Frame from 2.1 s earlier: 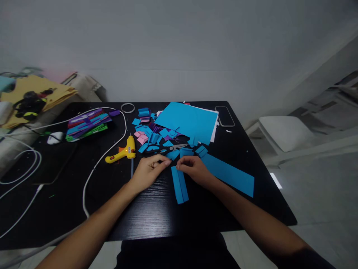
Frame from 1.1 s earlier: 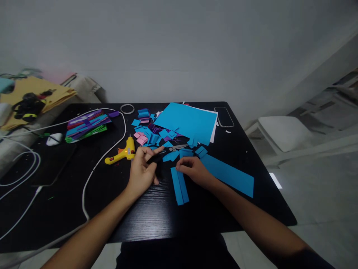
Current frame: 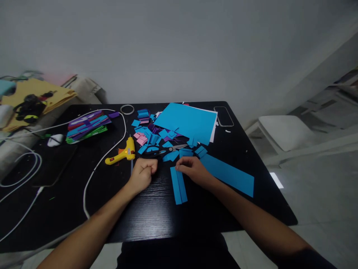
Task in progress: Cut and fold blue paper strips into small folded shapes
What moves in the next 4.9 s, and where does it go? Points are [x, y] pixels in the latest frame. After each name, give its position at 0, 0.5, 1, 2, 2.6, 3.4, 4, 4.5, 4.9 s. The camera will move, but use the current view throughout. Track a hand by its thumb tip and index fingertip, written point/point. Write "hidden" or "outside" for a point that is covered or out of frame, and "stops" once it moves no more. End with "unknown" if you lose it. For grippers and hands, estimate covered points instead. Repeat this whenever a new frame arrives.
narrow blue paper strips: [178, 185] [174, 183] [171, 183] [164, 180] [168, 182] [167, 182] [175, 184] [175, 181] [175, 179]
left hand: [152, 170]/[148, 175] [161, 165]/[166, 168] [168, 166]/[167, 171] [169, 163]/[171, 165] [172, 170]/[172, 168] [173, 170]/[170, 169] [172, 176]/[177, 167] [171, 174]/[175, 169] [170, 173]/[173, 167]
right hand: [174, 167]/[176, 170] [172, 167]/[175, 169] [172, 172]/[170, 164] [172, 172]/[174, 166] [174, 170]/[174, 163] [173, 170]/[175, 166] [174, 169]/[172, 167] [174, 169]/[172, 166] [174, 168]/[172, 164]

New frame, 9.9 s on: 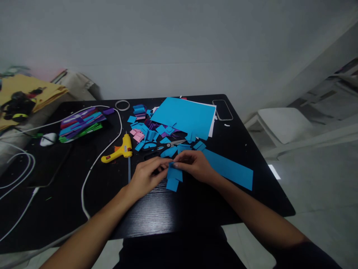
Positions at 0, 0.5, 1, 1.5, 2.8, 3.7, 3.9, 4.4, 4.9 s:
narrow blue paper strips: [174, 176] [175, 178] [175, 179] [176, 181] [176, 184] [178, 184] [178, 185] [180, 188] [179, 183]
left hand: [169, 169]/[175, 161] [170, 170]/[174, 162] [170, 171]/[172, 164] [168, 174]/[173, 168] [170, 175]/[173, 170] [166, 174]/[174, 173] [165, 177]/[172, 178] [164, 179]/[168, 181] [165, 178]/[169, 173]
right hand: [172, 166]/[173, 163] [172, 167]/[174, 160] [172, 167]/[174, 165] [173, 171]/[174, 166] [173, 172]/[175, 168] [174, 171]/[173, 169] [173, 174]/[172, 171] [172, 177]/[172, 174] [172, 173]/[172, 171]

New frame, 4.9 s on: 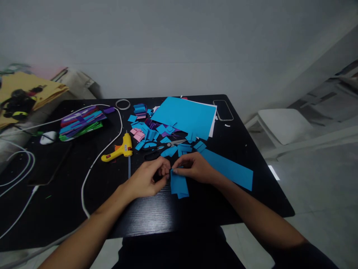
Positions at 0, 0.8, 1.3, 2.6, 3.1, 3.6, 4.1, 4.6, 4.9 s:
narrow blue paper strips: [179, 183] [179, 181] [178, 195] [171, 195] [172, 190] [170, 193] [174, 194] stops
left hand: [165, 178]/[169, 173] [168, 170]/[173, 167] [169, 183]/[169, 181] [165, 189]/[164, 193] [166, 186]/[165, 189] [168, 186]/[166, 190] [167, 181]/[165, 187] [166, 184]/[168, 187] [166, 185]/[171, 177]
right hand: [173, 172]/[172, 170] [173, 170]/[176, 160] [171, 185]/[172, 175] [178, 183]/[169, 182] [176, 185]/[171, 184] [173, 186]/[170, 185] [173, 186]/[171, 186] [176, 189]/[173, 189] [175, 188]/[174, 187]

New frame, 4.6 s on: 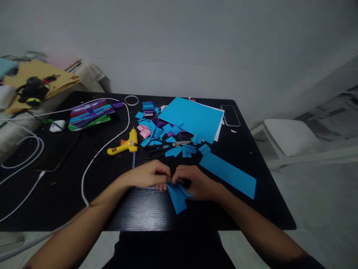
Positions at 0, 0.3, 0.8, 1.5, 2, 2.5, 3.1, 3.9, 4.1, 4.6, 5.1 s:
narrow blue paper strips: [177, 197] [178, 196] [174, 196] [179, 192] [178, 190] [177, 188] [175, 189] [176, 188] [177, 187] stops
left hand: [168, 183]/[169, 186] [168, 184]/[174, 176] [170, 183]/[173, 179] [171, 174]/[173, 174] [170, 173]/[172, 174] [170, 172]/[171, 173] [170, 172]/[173, 172] [173, 171]/[175, 172] [173, 171]/[173, 171] [173, 170]/[170, 167] [172, 173]/[170, 170]
right hand: [178, 189]/[175, 188] [177, 188]/[177, 187] [178, 184]/[174, 188] [174, 171]/[174, 169] [174, 170]/[174, 168] [174, 168]/[174, 167] [174, 168]/[174, 167] [174, 169]/[174, 166] [174, 168]/[173, 167] [177, 178]/[169, 174] [174, 177]/[173, 172]

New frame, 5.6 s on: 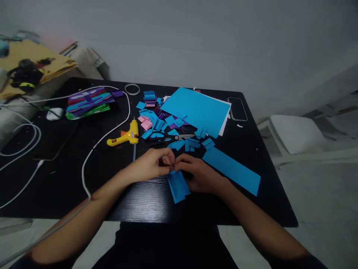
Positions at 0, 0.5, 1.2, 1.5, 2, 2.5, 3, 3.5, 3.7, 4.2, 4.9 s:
left hand: [172, 169]/[174, 166] [171, 173]/[173, 168] [171, 169]/[174, 169] [170, 171]/[171, 173] [170, 175]/[170, 178] [168, 176]/[169, 178] [168, 176]/[168, 179] [173, 176]/[170, 180] [174, 176]/[171, 179] [171, 178]/[171, 181] [170, 169]/[172, 172]

